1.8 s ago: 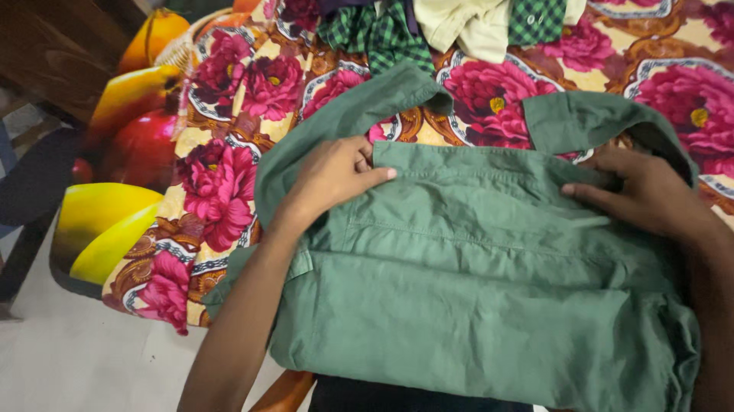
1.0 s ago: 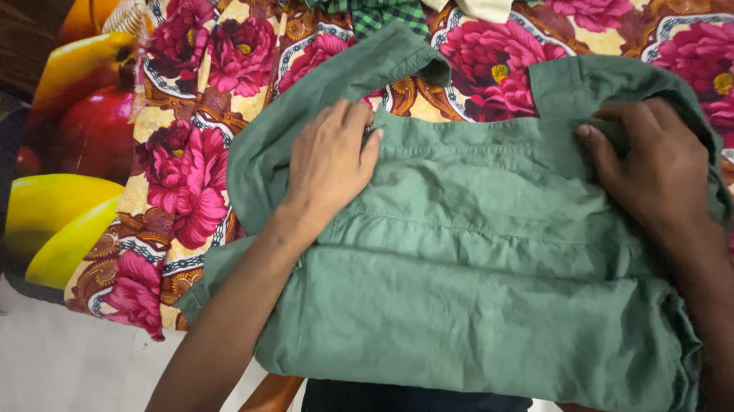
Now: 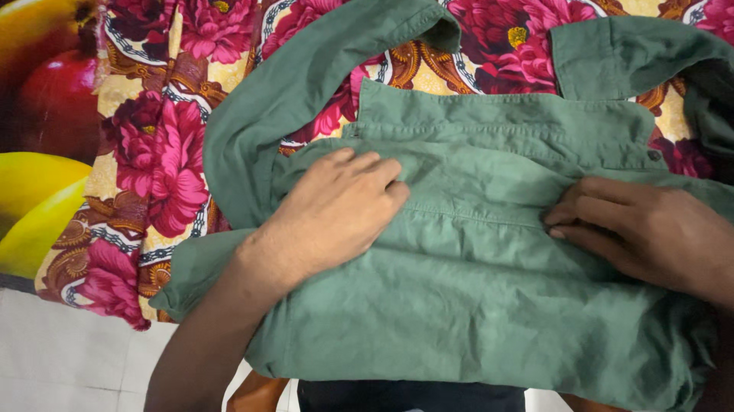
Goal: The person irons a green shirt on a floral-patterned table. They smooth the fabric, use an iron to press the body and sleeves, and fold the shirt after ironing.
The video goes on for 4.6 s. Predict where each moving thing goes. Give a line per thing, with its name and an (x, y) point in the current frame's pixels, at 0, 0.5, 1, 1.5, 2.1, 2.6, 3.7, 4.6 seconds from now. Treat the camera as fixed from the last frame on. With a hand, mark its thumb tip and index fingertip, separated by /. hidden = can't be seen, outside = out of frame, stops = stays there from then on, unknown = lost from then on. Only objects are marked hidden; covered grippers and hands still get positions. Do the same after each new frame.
green long-sleeved shirt: (476, 229) (482, 237) (479, 263) (486, 261) (481, 224) (479, 238) (479, 239) (470, 244)
left hand: (375, 211)/(382, 204) (384, 213)/(377, 207) (386, 239)/(380, 230) (407, 251)/(382, 228) (361, 163)/(327, 145) (336, 127)/(329, 122) (403, 226)/(377, 214) (371, 151)/(360, 152)
right hand: (564, 240)/(557, 224) (549, 240)/(556, 221) (574, 244)/(574, 236) (562, 277)/(574, 258) (572, 186)/(591, 157) (583, 172)/(594, 158) (560, 247)/(561, 231) (555, 265)/(556, 226)

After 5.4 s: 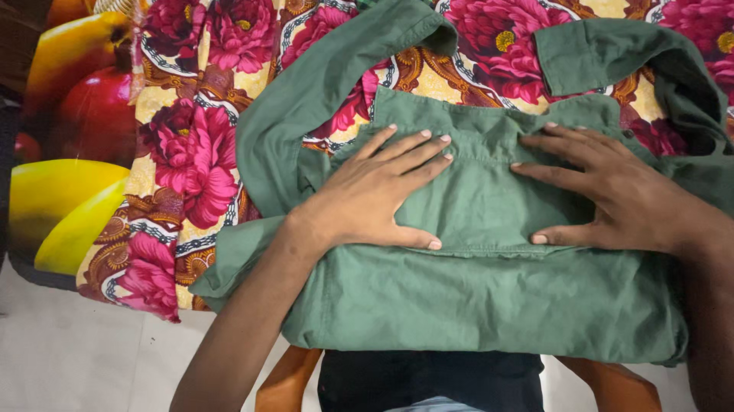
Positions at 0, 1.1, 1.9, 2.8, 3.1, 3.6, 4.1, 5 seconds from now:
white and black iron: outside outside outside outside outside outside (662, 156) (493, 192)
left hand: (435, 250)/(446, 156) (463, 233)/(455, 125) (450, 228)/(435, 119) (522, 228)/(538, 176) (727, 323)/outside outside (444, 260)/(414, 190) (422, 254)/(386, 216)
right hand: (536, 245)/(514, 168) (511, 224)/(509, 133) (520, 211)/(544, 109) (651, 239)/(669, 198) outside outside (731, 204)/outside (486, 190)/(533, 156)

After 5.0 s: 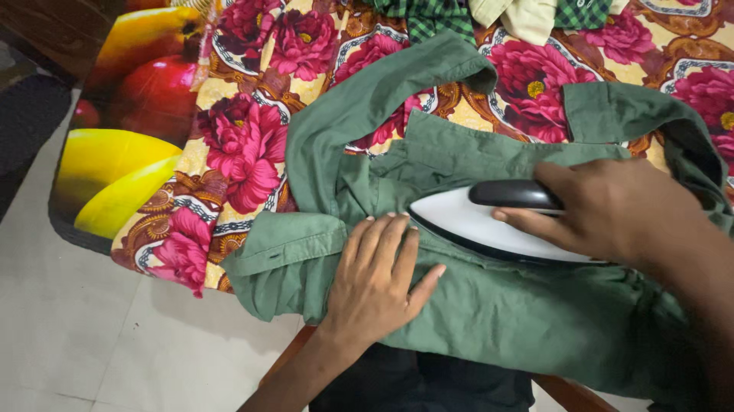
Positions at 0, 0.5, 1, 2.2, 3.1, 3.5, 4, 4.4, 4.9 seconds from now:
white and black iron: (510, 223) (574, 226) (543, 219) (587, 208) outside outside outside outside outside
left hand: (439, 271)/(411, 231) (436, 266)/(408, 234) (440, 262)/(417, 220) (433, 254)/(409, 230) outside outside outside outside (694, 263)/(697, 201)
right hand: (506, 220)/(551, 195) (573, 221)/(616, 202) (550, 228)/(590, 201) (563, 183)/(618, 170) outside outside outside outside outside

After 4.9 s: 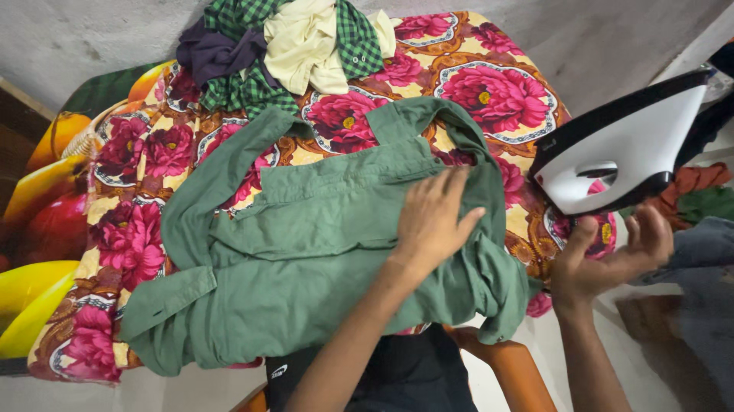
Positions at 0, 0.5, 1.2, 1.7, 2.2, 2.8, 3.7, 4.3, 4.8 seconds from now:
green long-sleeved shirt: (333, 240) (321, 238) (283, 247) (249, 245) (107, 227) (185, 215) (186, 229) (176, 232) (176, 227)
left hand: (483, 210)/(464, 166) (438, 206)/(432, 203) (314, 201)/(317, 196) (177, 170)/(185, 167) outside (154, 166)/(145, 160) (186, 282)/(185, 269) (267, 204)/(259, 189) (272, 227)/(255, 180)
right hand: (587, 218)/(644, 219) (483, 231)/(488, 220) (333, 203)/(333, 193) (374, 209)/(371, 176) (384, 144)/(394, 140) (443, 197)/(452, 186) (493, 237)/(482, 228) (475, 225)/(473, 213) (447, 215)/(450, 205)

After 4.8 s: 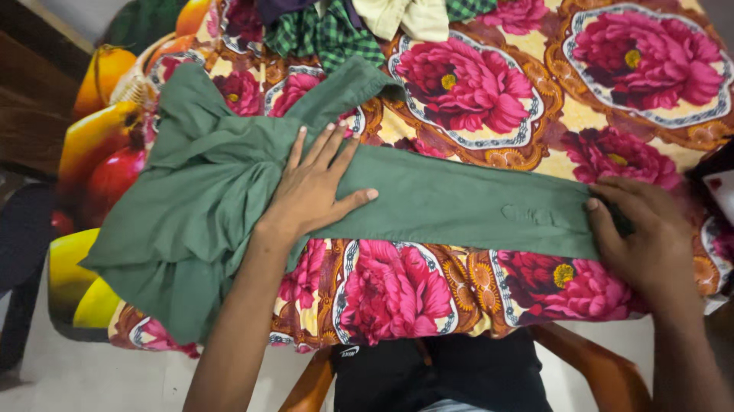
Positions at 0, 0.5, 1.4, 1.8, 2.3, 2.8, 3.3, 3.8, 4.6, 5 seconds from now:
green long-sleeved shirt: (275, 189) (283, 185) (292, 184) (303, 183) (317, 180) (305, 180) (312, 185) (316, 186) (321, 186) (323, 185)
left hand: (374, 195)/(353, 138) (407, 219)/(412, 167) (416, 214)/(419, 160) (617, 250)/(629, 223) (633, 224)/(631, 215) (639, 214)/(629, 207) (639, 220)/(632, 213) (639, 218)/(631, 209) (629, 217)/(632, 209) (622, 216)/(629, 208)
right hand: (591, 203)/(598, 191) (575, 215)/(581, 205) (679, 225)/(678, 224) (683, 221)/(687, 224) (664, 223)/(679, 225) (637, 231)/(661, 226) (640, 232)/(656, 227) stops

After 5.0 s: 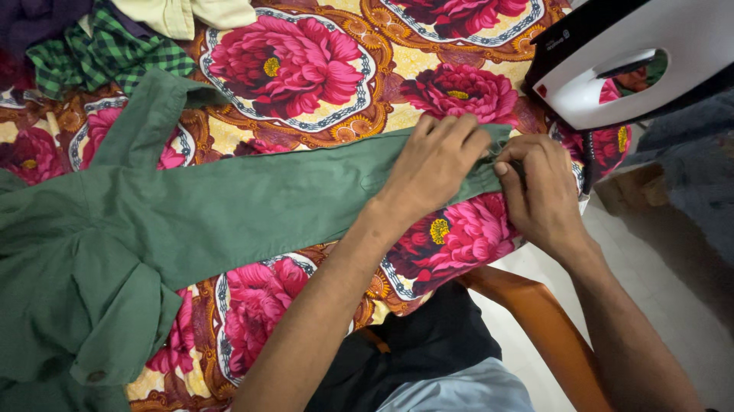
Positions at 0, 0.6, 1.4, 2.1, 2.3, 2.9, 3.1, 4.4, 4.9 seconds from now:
green long-sleeved shirt: (138, 240) (134, 237) (137, 238) (131, 247) (132, 242) (119, 243) (114, 250) (134, 244) (127, 244)
left hand: (476, 154)/(479, 143) (481, 162)/(479, 148) (471, 156)/(477, 143) (478, 150)/(476, 144) (485, 148)/(481, 141) (368, 187)/(355, 145) (343, 196)/(326, 144) (376, 228)/(377, 207) (360, 211)/(378, 176)
right hand: (499, 166)/(508, 158) (497, 164)/(508, 154) (492, 166)/(504, 157) (488, 169)/(496, 163) (493, 168)/(506, 162) (507, 172)/(523, 160) (505, 173)/(519, 163) (550, 185)/(552, 174) (540, 173)/(553, 174)

